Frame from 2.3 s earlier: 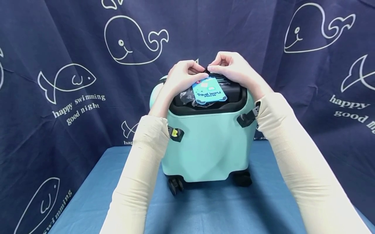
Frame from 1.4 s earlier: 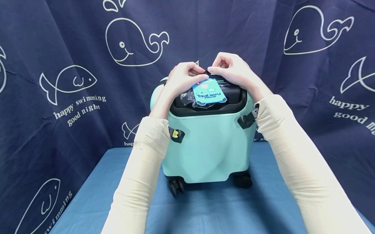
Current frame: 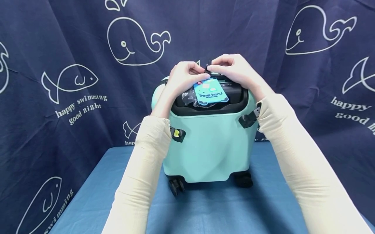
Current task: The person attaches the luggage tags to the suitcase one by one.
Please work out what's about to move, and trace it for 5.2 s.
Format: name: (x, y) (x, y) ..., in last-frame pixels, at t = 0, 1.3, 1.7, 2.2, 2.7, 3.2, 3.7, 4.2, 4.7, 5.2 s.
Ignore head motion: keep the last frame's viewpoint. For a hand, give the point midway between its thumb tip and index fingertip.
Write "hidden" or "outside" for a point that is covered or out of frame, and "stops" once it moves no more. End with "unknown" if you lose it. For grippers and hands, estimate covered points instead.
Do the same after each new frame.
blue Travel World luggage tag: (210, 91) (209, 91) (209, 91) (209, 91) (207, 83) (208, 92) stops
left hand: (210, 74) (205, 69) (203, 75) (204, 95) (200, 86) (201, 94) (202, 95) stops

